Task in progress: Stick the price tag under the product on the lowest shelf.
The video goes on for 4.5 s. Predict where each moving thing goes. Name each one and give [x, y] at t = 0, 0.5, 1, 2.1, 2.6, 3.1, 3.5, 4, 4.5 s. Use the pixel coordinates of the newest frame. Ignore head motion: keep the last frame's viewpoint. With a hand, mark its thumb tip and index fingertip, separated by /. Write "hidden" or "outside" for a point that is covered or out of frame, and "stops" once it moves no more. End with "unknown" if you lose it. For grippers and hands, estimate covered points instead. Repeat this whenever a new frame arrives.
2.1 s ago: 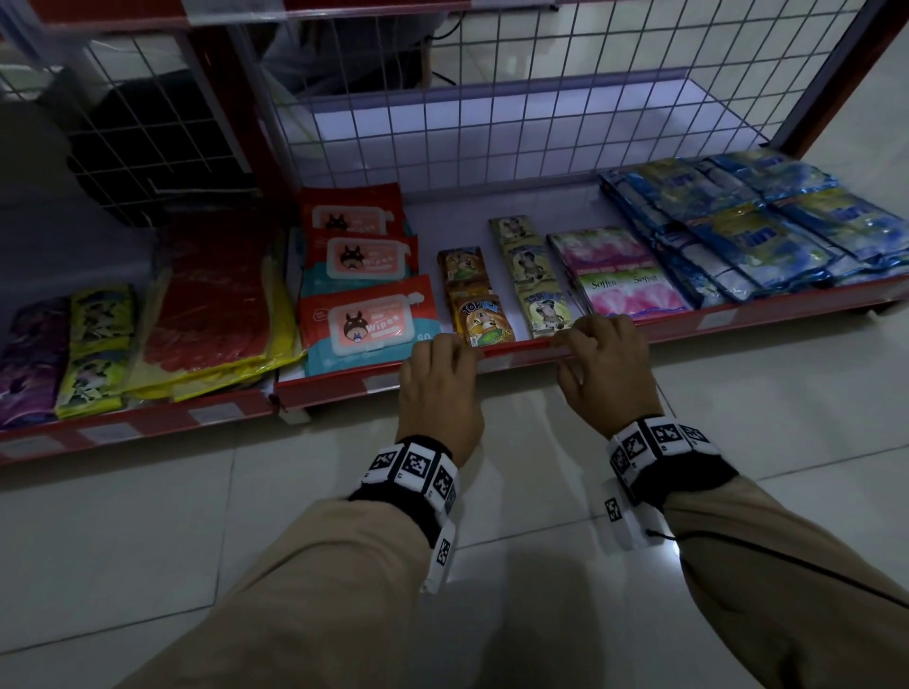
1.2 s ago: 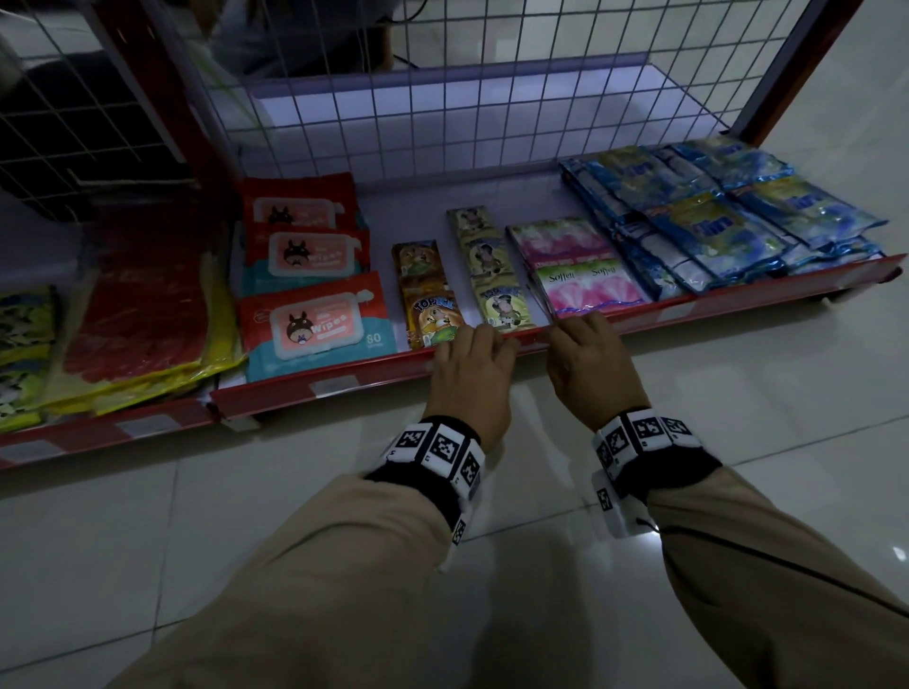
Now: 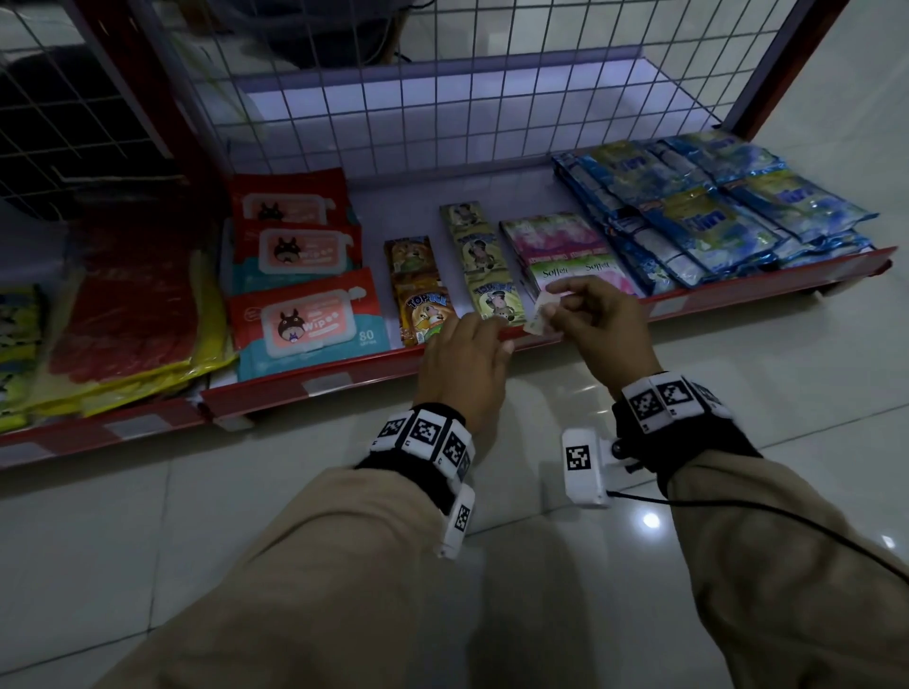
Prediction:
small white price tag: [543, 313] [518, 337] stops
left hand: [506, 340]/[502, 323] [500, 338]/[493, 339] [501, 341]/[494, 341] [493, 351]/[495, 335] [487, 355]/[495, 340] [488, 355]/[496, 334] [485, 358]/[497, 335] [474, 365]/[492, 334] [473, 373]/[495, 324]
right hand: [550, 308]/[553, 296] [540, 329]/[546, 330] [532, 338]/[541, 332] [541, 342]/[536, 332] [538, 342]/[534, 335] [542, 338]/[536, 333] [547, 341]/[540, 335] [557, 346]/[546, 338] [562, 359]/[540, 330]

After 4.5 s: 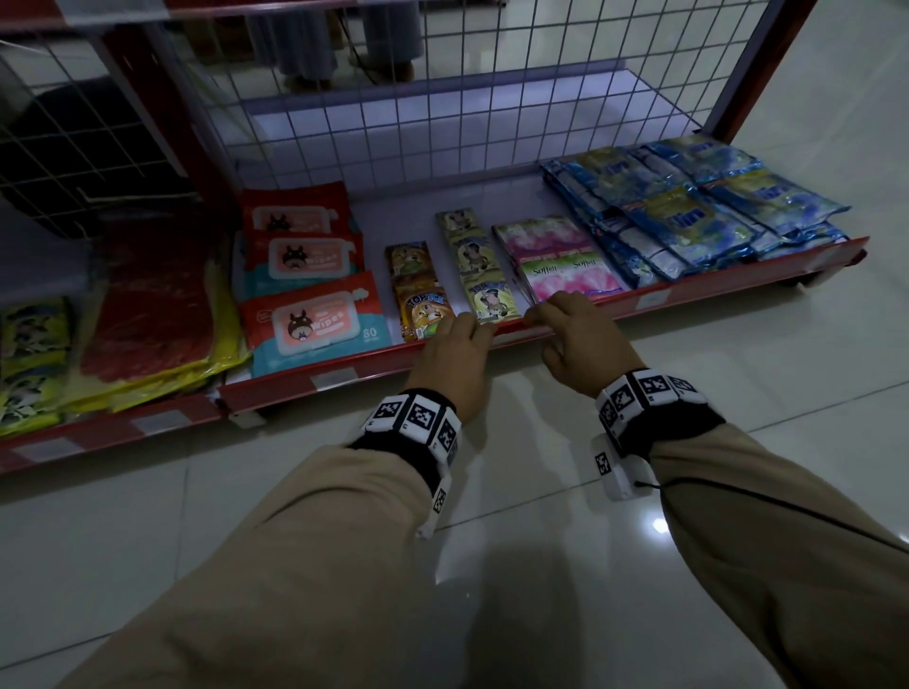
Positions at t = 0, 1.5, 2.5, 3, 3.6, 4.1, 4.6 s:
left hand: [469, 364]/[489, 319] [487, 328]/[482, 332] [493, 334]/[486, 328] [492, 335]/[486, 318] [490, 341]/[486, 334] [482, 347]/[480, 339] [480, 346]/[484, 333]
right hand: [552, 349]/[531, 322] [508, 337]/[509, 334] [529, 314]/[520, 309] [530, 317]/[522, 314] [534, 335]/[530, 328] stops

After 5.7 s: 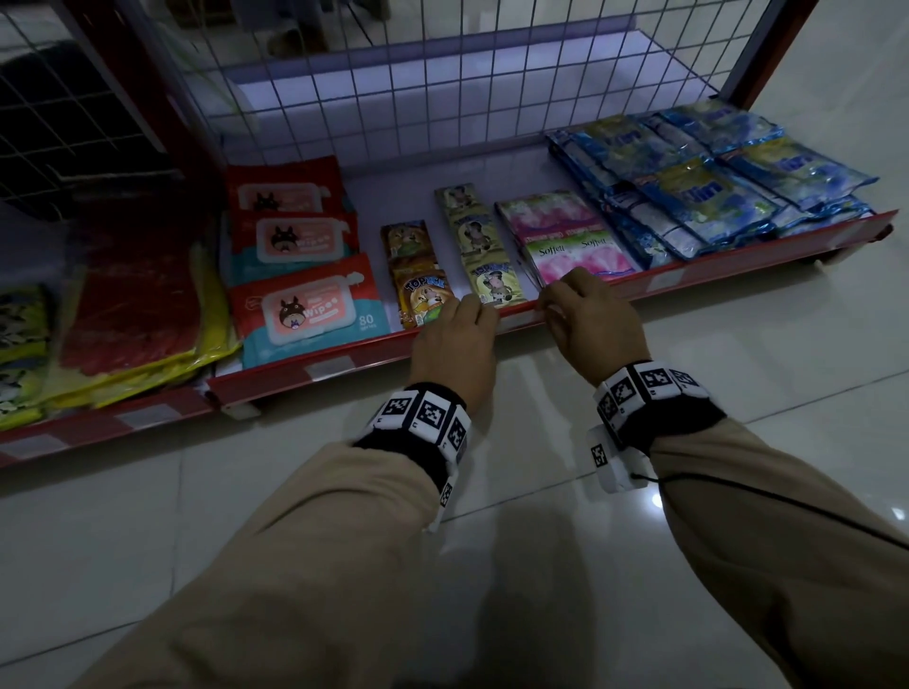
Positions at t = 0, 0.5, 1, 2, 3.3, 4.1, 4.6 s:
left hand: [476, 338]/[484, 321] [468, 353]/[469, 336] [452, 127]/[458, 111] outside outside outside outside
right hand: [550, 314]/[548, 306] [554, 310]/[552, 301] [533, 149]/[542, 141] outside outside outside outside

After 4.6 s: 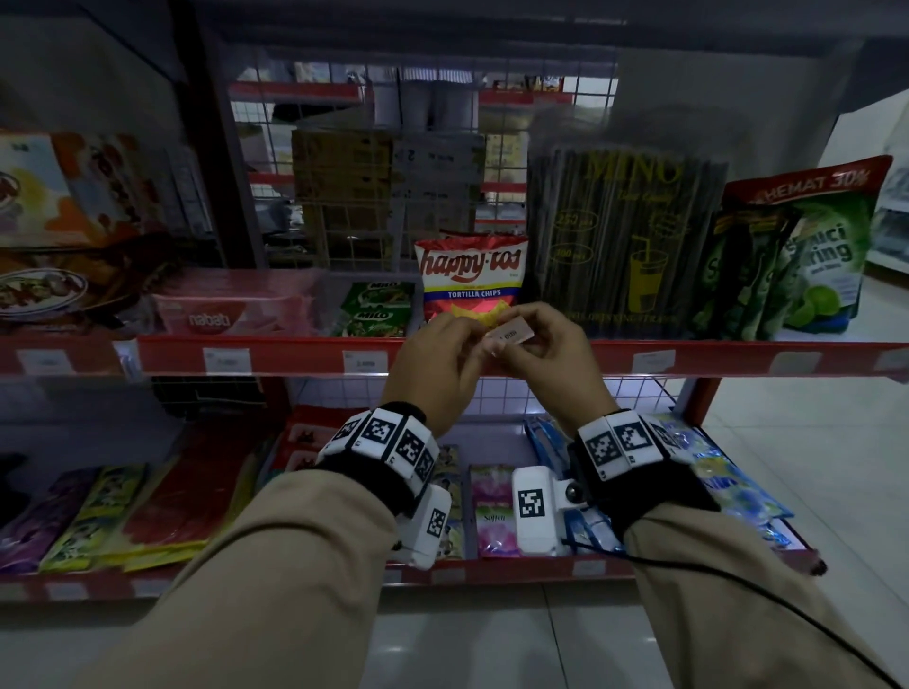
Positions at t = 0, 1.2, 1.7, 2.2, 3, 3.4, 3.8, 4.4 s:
white price tag marked 4.000: [508, 334] [480, 359] [482, 365] [479, 365] [473, 359] stops
left hand: [491, 339]/[484, 330] [452, 360]/[451, 350] [458, 355]/[452, 352] [454, 353]/[451, 347] [512, 550]/[519, 518] [513, 602]/[520, 556] [524, 617]/[530, 563] [526, 613]/[535, 569]
right hand: [495, 341]/[501, 324] [492, 360]/[499, 344] [499, 360]/[501, 350] [504, 359]/[506, 345] [565, 557]/[561, 542] [572, 608]/[560, 568] [565, 594]/[568, 568] [585, 579]/[582, 560]

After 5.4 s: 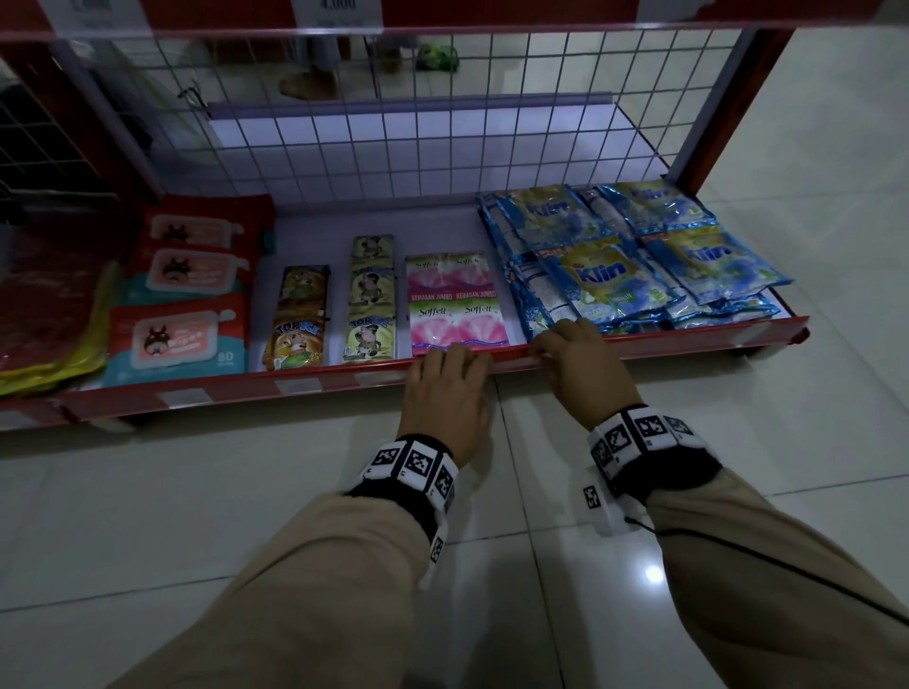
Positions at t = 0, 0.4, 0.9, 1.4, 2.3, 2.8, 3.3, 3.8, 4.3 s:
small white price tag: hidden [499, 348] [494, 342] [455, 360] [468, 368] stops
left hand: [478, 395]/[483, 360] [477, 357]/[471, 346] [458, 376]/[455, 367] [422, 378]/[442, 348] [434, 386]/[442, 365] [429, 391]/[439, 364] [419, 406]/[441, 360] [417, 412]/[443, 365] [522, 223]/[550, 166]
right hand: [549, 359]/[538, 353] [510, 356]/[513, 335] [513, 342]/[508, 336] [481, 357]/[471, 350] [498, 373]/[496, 365] [500, 376]/[496, 367] [522, 402]/[499, 363] [528, 409]/[508, 370] [637, 180]/[643, 119]

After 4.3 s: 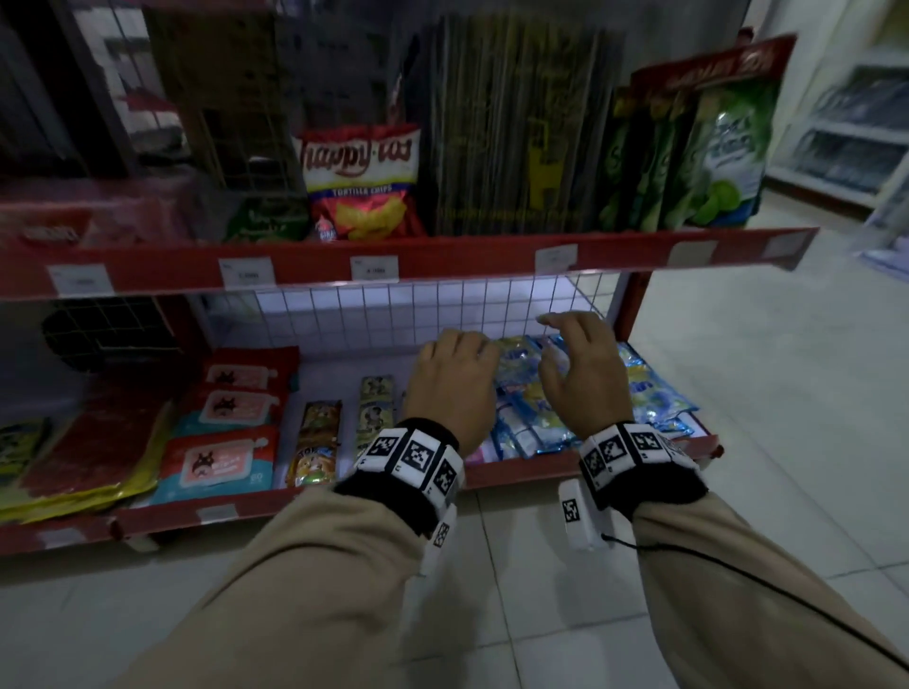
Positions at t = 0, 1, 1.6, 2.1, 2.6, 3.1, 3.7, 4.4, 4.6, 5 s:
small white price tag: [555, 259] [555, 259] [555, 259] [560, 261] [558, 247] [529, 234] [527, 243] [520, 244] [523, 248] [520, 256]
left hand: [480, 376]/[496, 342] [504, 289]/[511, 250] [502, 278]/[515, 236] [502, 279]/[516, 237] [503, 278]/[515, 239] [522, 234]/[511, 239] [519, 235]/[512, 238] [514, 245]/[506, 235] [506, 243]/[502, 238] [503, 246]/[506, 241]
right hand: [549, 349]/[547, 317] [532, 264]/[554, 243] [548, 261]/[553, 249] [555, 261]/[556, 252] [557, 242]/[551, 243] [539, 220]/[548, 221] [539, 238]/[536, 234] [542, 240]/[531, 233] [548, 242]/[539, 234] [538, 252]/[537, 244]

